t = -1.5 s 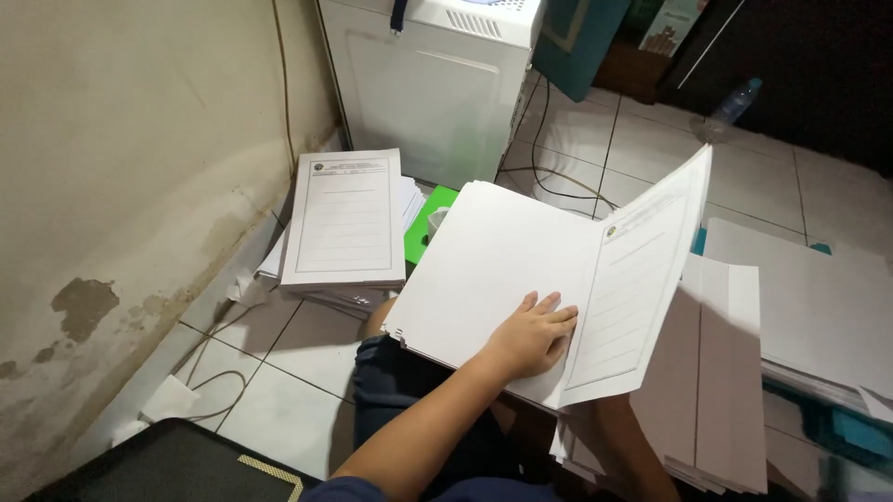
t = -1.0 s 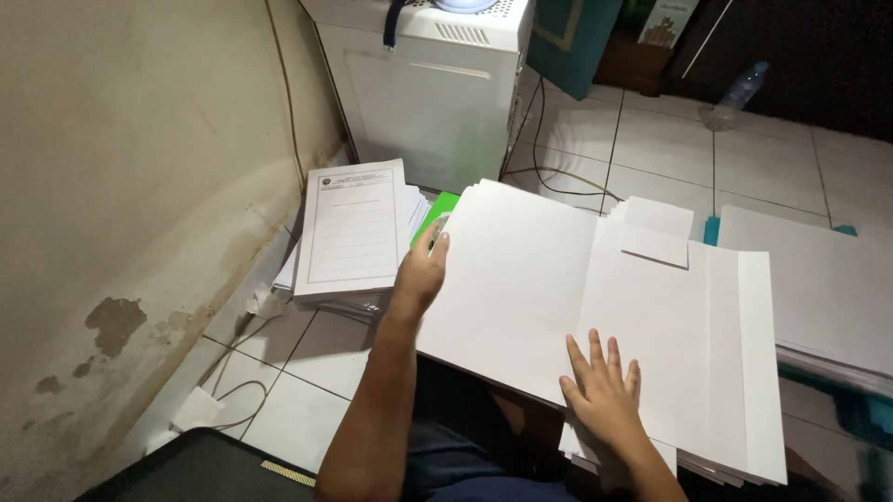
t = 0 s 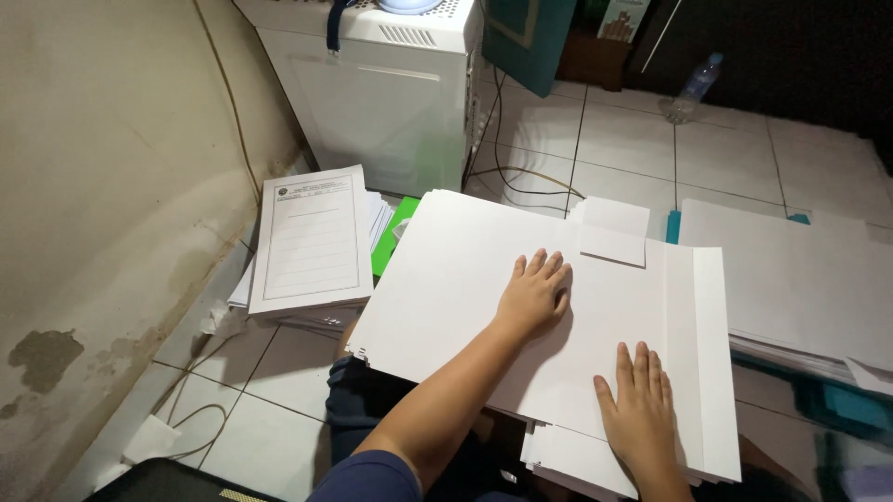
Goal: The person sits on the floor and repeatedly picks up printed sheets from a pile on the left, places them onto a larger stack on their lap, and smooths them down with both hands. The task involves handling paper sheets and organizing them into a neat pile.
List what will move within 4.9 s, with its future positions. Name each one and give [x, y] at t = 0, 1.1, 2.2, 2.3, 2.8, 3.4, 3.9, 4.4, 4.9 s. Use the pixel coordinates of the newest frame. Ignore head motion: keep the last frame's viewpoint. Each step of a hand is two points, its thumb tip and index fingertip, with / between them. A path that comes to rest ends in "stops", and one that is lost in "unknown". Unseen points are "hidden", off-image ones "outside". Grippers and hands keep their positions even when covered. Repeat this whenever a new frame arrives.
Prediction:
right hand: [593, 382]/[617, 344] [665, 373]/[695, 344] [660, 369]/[690, 336] [658, 360]/[688, 331] [652, 261]/[683, 241] [630, 382]/[640, 369] [593, 444]/[601, 461] [552, 415]/[573, 374] [584, 308]/[613, 288]

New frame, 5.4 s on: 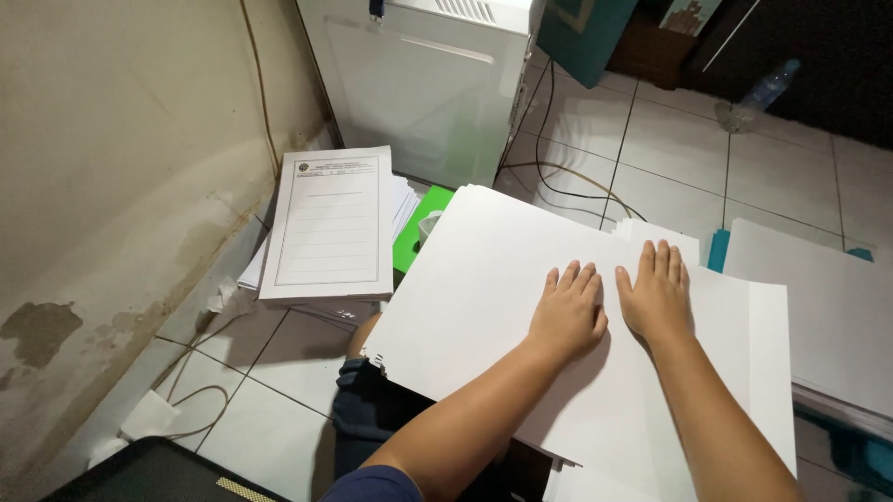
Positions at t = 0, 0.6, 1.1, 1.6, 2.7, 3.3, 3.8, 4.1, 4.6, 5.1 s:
left hand: [600, 311]/[598, 279] [599, 308]/[594, 272] [602, 308]/[596, 270] [616, 382]/[617, 344] [608, 345]/[602, 307] [574, 374]/[581, 334] [568, 372]/[580, 334] [472, 322]/[485, 309] [292, 290]/[258, 287] [283, 286]/[259, 287]
right hand: [621, 265]/[648, 248] [622, 255]/[652, 243] [684, 363]/[743, 352] [680, 367]/[735, 360] [680, 362]/[731, 353] [646, 358]/[672, 330] [609, 262]/[645, 244] [613, 269]/[651, 249] [351, 307]/[354, 279] [361, 324]/[363, 287]

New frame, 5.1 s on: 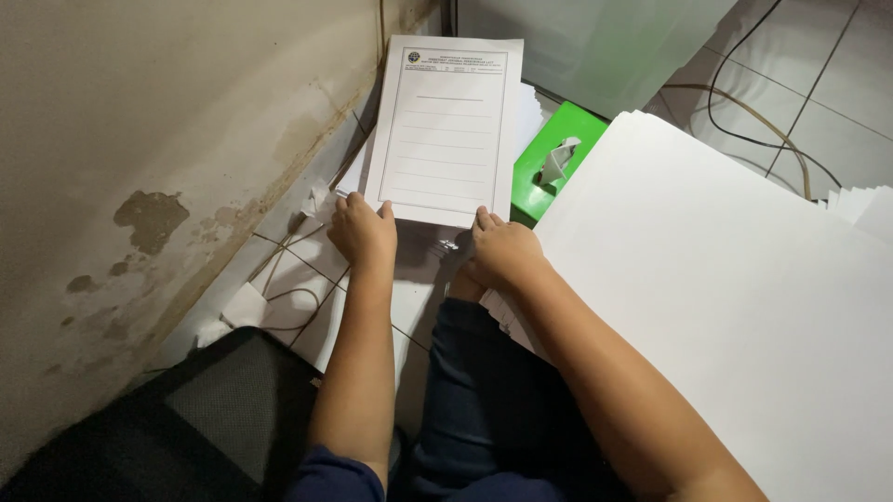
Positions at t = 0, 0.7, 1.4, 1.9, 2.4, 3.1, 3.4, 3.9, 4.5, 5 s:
white printed paper folder: [446, 128] [449, 127] [448, 126] [451, 124] [447, 125] [442, 106] [659, 132] [885, 406] [878, 409] [863, 395]
left hand: [388, 206]/[363, 203] [372, 204]/[365, 198] [365, 181]/[362, 179] [380, 161]/[377, 164] [380, 174]/[377, 166] [371, 200]/[366, 176] [496, 323]/[498, 288] [766, 369]/[787, 336] [757, 424]/[791, 355] [744, 418]/[779, 347]
right hand: [473, 263]/[476, 220] [474, 264]/[479, 220] [483, 261]/[479, 220] [477, 264]/[477, 221] [481, 261]/[477, 221] [490, 225]/[506, 187] [737, 374]/[717, 316] outside outside outside

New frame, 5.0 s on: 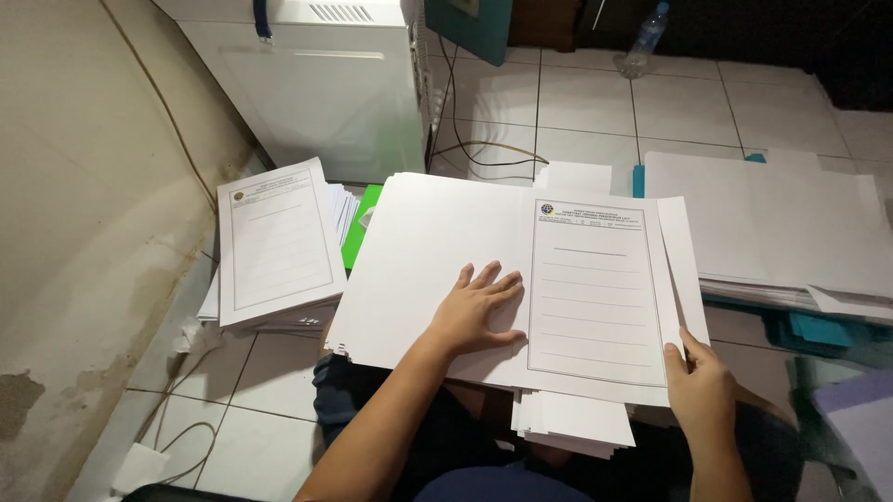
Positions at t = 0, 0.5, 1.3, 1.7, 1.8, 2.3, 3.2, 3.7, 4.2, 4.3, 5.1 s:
white printed paper folder: [594, 290] [590, 286] [519, 293] [525, 288] [525, 288] [518, 287] [518, 286] [525, 297] [528, 290] [526, 291] [520, 287]
left hand: [522, 338]/[522, 281] [512, 324]/[520, 290] [446, 256]/[433, 222] [536, 255]/[533, 229] [534, 256]/[532, 229] [534, 259]/[529, 230] [543, 259]/[525, 229] [531, 259]/[517, 234] stops
right hand: [670, 349]/[682, 332] [670, 318]/[630, 295] [508, 342]/[507, 314] [522, 331]/[517, 310] [535, 330]/[534, 307] [623, 328]/[654, 303] [617, 303]/[636, 271] [625, 371]/[616, 390] [554, 384]/[575, 343] [548, 384]/[564, 343] [548, 301]/[582, 274]

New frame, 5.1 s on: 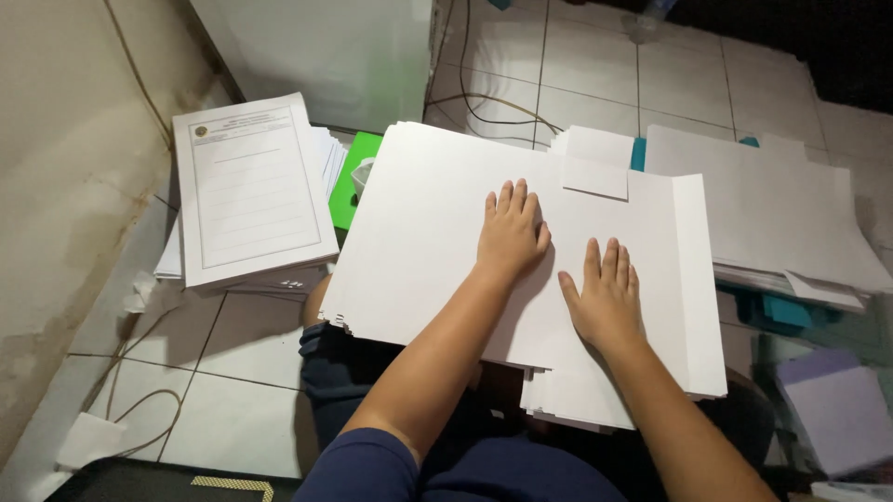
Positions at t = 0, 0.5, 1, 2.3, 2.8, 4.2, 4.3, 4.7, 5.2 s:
left hand: [545, 228]/[535, 200] [540, 223]/[534, 197] [541, 215]/[534, 189] [562, 300]/[554, 258] [562, 180]/[540, 149] [532, 266]/[530, 230] [532, 265]/[530, 230] [531, 259]/[523, 220] [550, 205]/[543, 173]
right hand: [562, 274]/[596, 246] [569, 198]/[603, 178] [549, 168]/[572, 152] [619, 289]/[659, 255] [621, 288]/[662, 254] [559, 196]/[585, 170] [560, 195]/[586, 170] [613, 234]/[646, 209] [616, 243]/[654, 219]

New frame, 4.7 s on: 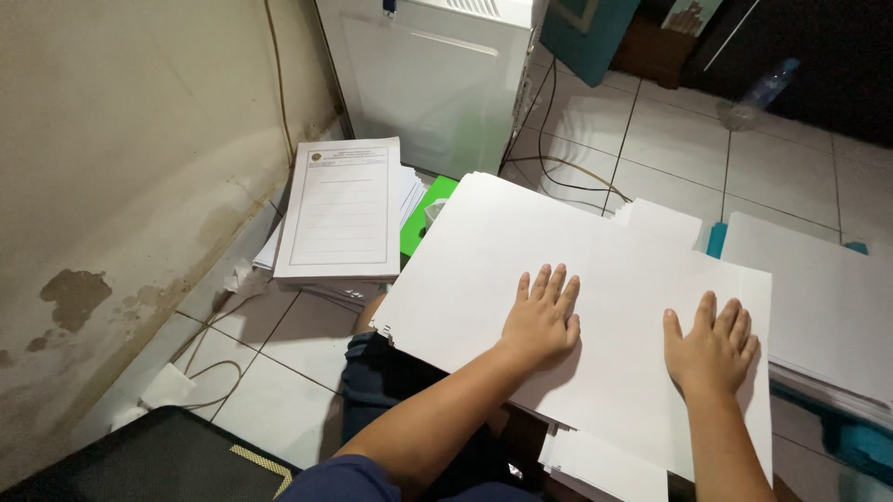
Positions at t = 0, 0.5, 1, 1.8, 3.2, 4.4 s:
left hand: [577, 315]/[577, 277] [607, 269]/[606, 238] [606, 287]/[604, 256] [554, 382]/[550, 331] [619, 264]/[614, 231] [515, 270]/[500, 234]
right hand: [669, 309]/[711, 291] [671, 319]/[718, 304] [674, 318]/[716, 308] [562, 326]/[568, 282] [690, 348]/[742, 333] [692, 349]/[741, 337]

